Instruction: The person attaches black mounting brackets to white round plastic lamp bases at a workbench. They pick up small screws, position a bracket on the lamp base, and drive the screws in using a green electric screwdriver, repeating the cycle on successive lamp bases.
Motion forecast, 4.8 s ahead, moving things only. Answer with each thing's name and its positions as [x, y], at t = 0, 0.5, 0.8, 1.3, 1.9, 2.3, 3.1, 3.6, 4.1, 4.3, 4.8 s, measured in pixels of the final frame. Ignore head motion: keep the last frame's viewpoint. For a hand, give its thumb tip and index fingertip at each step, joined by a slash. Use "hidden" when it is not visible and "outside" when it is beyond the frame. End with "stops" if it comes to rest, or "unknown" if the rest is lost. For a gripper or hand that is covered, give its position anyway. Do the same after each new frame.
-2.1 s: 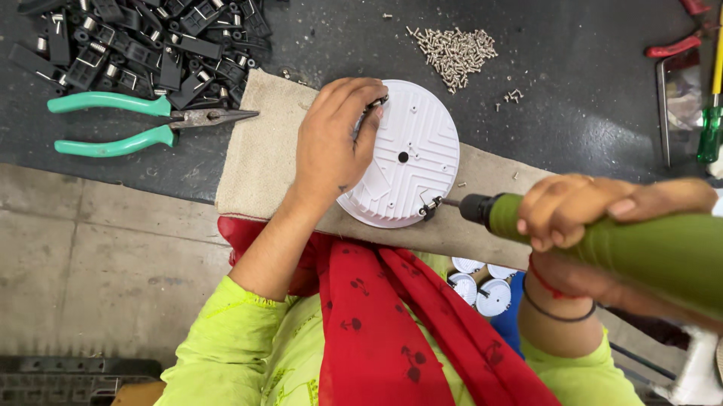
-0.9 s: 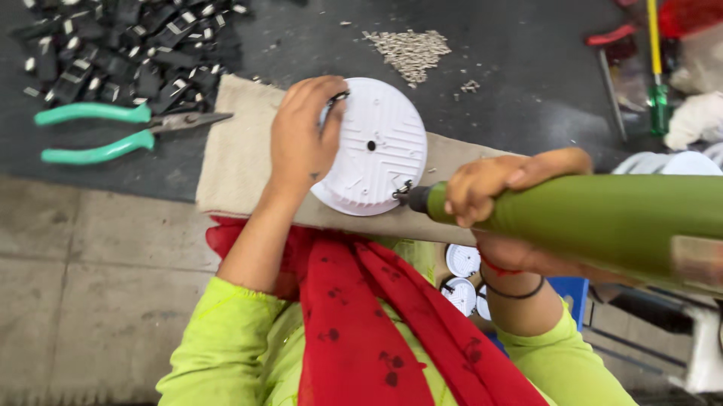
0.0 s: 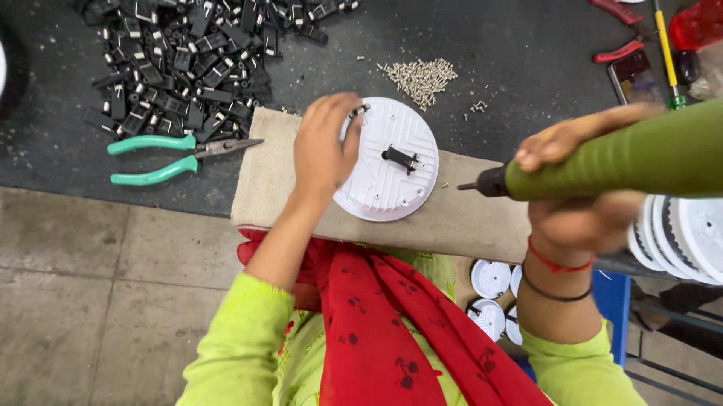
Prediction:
green electric screwdriver: [604, 161] [718, 64] stops
black mounting bracket: [400, 159] [404, 165] [408, 185] [395, 194] [387, 207] [384, 214] [289, 152] [297, 122] [318, 138] stops
left hand: [360, 122]/[359, 104] [391, 176]/[402, 156] [398, 194]/[399, 182] [385, 204]/[386, 195] [379, 211]/[382, 207] [381, 221]/[377, 220] [277, 160]/[272, 160] [285, 128]/[279, 127] [310, 150]/[303, 147] stops
right hand: [622, 208]/[596, 127] [447, 175]/[444, 165] [439, 184]/[420, 182] [411, 201]/[406, 191] [398, 206]/[396, 207] [391, 207]/[387, 208] [433, 266]/[435, 261] [455, 231]/[455, 223] [430, 194]/[434, 189] [425, 196]/[431, 190] [417, 201]/[425, 196]

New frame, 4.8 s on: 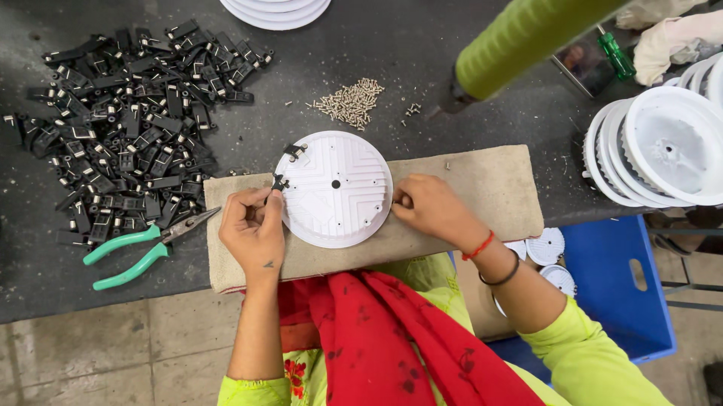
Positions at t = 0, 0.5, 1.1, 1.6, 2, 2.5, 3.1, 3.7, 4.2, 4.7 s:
black mounting bracket: [278, 183] [281, 182] [290, 180] [291, 174] [187, 166] hidden hidden hidden hidden hidden
black mounting bracket: hidden hidden hidden hidden hidden hidden [138, 111] [358, 221] stops
left hand: [275, 196]/[268, 195] [278, 195]/[271, 194] [287, 193]/[279, 194] [289, 187]/[284, 186] [197, 147]/[193, 152] [169, 104]/[140, 102] [170, 101]/[139, 88] [355, 229]/[351, 216] [349, 230]/[347, 222] [351, 230]/[351, 225]
right hand: [396, 207]/[402, 200] [460, 168]/[454, 165] [437, 145]/[443, 149] [398, 94]/[391, 83] [417, 165]/[412, 161] [400, 170]/[401, 166] [341, 225]/[344, 206] [371, 225]/[371, 219] stops

